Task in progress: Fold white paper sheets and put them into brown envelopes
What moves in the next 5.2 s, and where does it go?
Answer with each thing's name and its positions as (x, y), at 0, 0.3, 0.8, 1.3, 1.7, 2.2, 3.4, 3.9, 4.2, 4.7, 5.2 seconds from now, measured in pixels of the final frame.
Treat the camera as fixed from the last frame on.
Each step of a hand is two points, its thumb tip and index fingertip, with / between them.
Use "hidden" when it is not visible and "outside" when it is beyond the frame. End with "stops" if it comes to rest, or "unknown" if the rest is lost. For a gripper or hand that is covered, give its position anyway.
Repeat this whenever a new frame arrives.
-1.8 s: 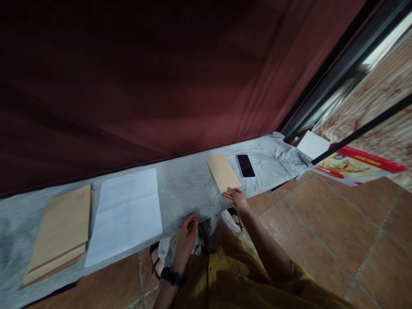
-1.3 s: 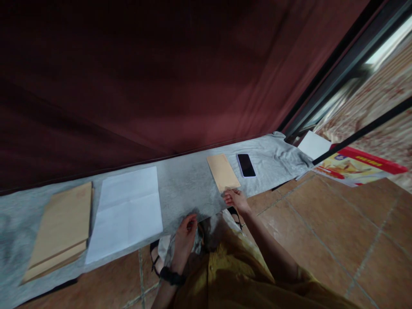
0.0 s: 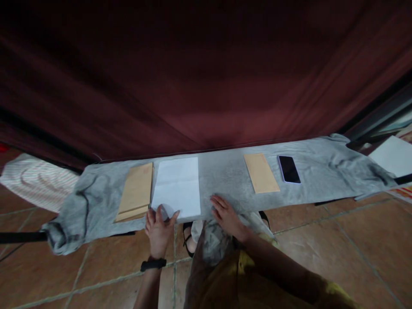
white paper sheet: (176, 186) (176, 186) (176, 186) (176, 186) (176, 186) (176, 186) (177, 186) (180, 187) (210, 188) (227, 194) (229, 192)
left hand: (177, 213)/(160, 205) (176, 216)/(160, 206) (173, 215)/(164, 207) (171, 215)/(161, 206) (172, 214)/(163, 206) (174, 214)/(163, 205) (178, 214)/(170, 203) (182, 217)/(175, 200) (196, 221)/(198, 203) (203, 217)/(213, 201) (226, 205)/(233, 195)
right hand: (214, 212)/(209, 201) (201, 214)/(196, 201) (201, 214)/(196, 202) (202, 210)/(199, 198) (202, 208)/(198, 200) (203, 209)/(198, 200) (199, 205)/(197, 200) (205, 202)/(204, 200) (235, 208)/(234, 205) (257, 216)/(256, 215) (258, 217)/(255, 219)

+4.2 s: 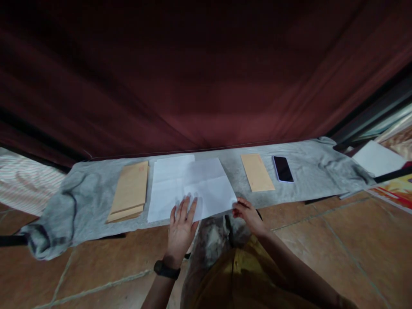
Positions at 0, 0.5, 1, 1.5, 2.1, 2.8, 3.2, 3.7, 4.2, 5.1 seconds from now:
white paper sheet: (209, 186) (225, 192) (228, 190) (228, 190) (223, 183) (224, 182) (223, 183) (221, 183) (222, 185) (225, 196)
left hand: (194, 220)/(196, 201) (200, 216)/(211, 200) (224, 203)/(231, 193) (222, 197)/(225, 191) (210, 205)/(211, 194) (210, 193)/(209, 193) (208, 199)/(209, 198) (207, 195)/(205, 197) (205, 197)/(203, 197) (197, 203)/(195, 200)
right hand: (233, 205)/(232, 203) (254, 213)/(253, 213) (255, 214)/(252, 216) (245, 210)/(239, 214) (242, 187)/(234, 189) (241, 191)/(239, 190) (245, 193)/(241, 189) (243, 194)/(245, 200) (245, 196)/(243, 196) (249, 221)/(241, 215)

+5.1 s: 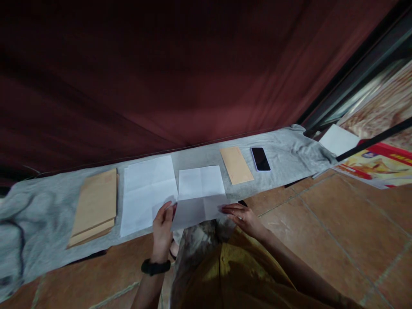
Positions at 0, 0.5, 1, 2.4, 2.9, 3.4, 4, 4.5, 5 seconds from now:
white paper sheet: (202, 197) (204, 199) (203, 198) (208, 185) (206, 189) (207, 189) (208, 184) (204, 174) (206, 176)
left hand: (174, 208)/(173, 204) (186, 214)/(182, 215) (184, 213)/(179, 216) (132, 209)/(128, 210) (126, 211)/(122, 212) (170, 205)/(173, 197) (187, 190)/(194, 187) (194, 190)/(192, 184) (192, 187)/(185, 179)
right hand: (228, 218)/(220, 212) (235, 246)/(214, 224) (226, 210)/(228, 216) (233, 197)/(232, 197) (228, 198)/(228, 199) (230, 199)/(230, 192) (237, 187)/(233, 184) (230, 175)/(229, 169) (221, 186)/(217, 176)

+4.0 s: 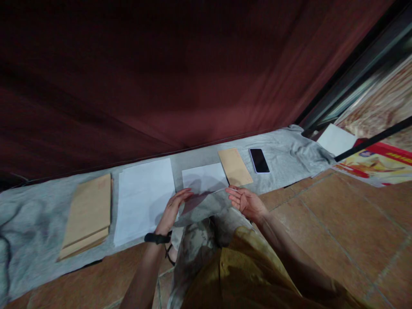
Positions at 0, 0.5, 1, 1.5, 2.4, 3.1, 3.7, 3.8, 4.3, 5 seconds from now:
white paper sheet: (206, 189) (202, 178) (204, 180) stops
left hand: (185, 195)/(192, 192) (192, 195)/(190, 189) (190, 192)/(183, 183) (188, 194)/(181, 182) (214, 204)/(205, 190) (206, 212)/(193, 198) (204, 212)/(192, 199) (204, 213)/(191, 199) (213, 211)/(208, 198) (204, 215)/(194, 201)
right hand: (236, 192)/(232, 188) (228, 178)/(227, 173) (220, 190)/(215, 180) (210, 200)/(206, 189) (210, 201)/(206, 189) (219, 204)/(217, 189) (213, 209)/(210, 194) (215, 207)/(213, 193) (217, 206)/(214, 194) (220, 204)/(222, 190)

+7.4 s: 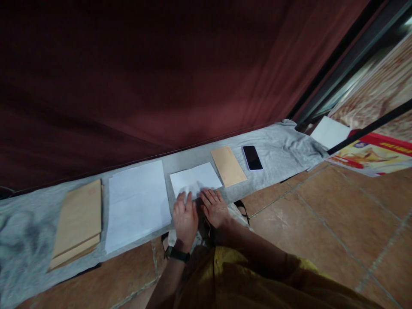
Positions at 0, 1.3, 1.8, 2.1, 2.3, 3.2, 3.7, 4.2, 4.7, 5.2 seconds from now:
white paper sheet: (195, 181) (195, 183) (195, 183) (196, 182) (196, 182) (192, 197) (192, 195) (192, 189) stops
right hand: (202, 206)/(199, 195) (214, 202)/(213, 190) (214, 203)/(214, 190) (206, 206)/(205, 193) (207, 206)/(205, 194) (207, 217)/(200, 205) (203, 217)/(199, 205) (201, 211)/(198, 199) (207, 204)/(205, 193) (210, 200)/(208, 189)

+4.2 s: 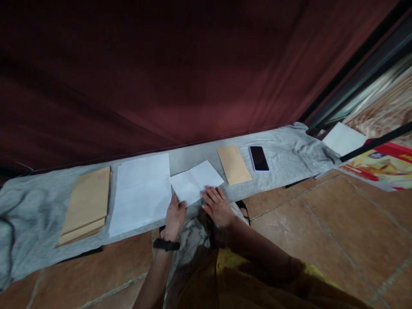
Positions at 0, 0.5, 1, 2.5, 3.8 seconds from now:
left hand: (185, 202)/(183, 192) (186, 203)/(181, 193) (184, 202)/(175, 192) (201, 216)/(190, 203) (198, 192)/(197, 195)
right hand: (204, 206)/(202, 194) (210, 200)/(209, 188) (213, 196)/(212, 185) stops

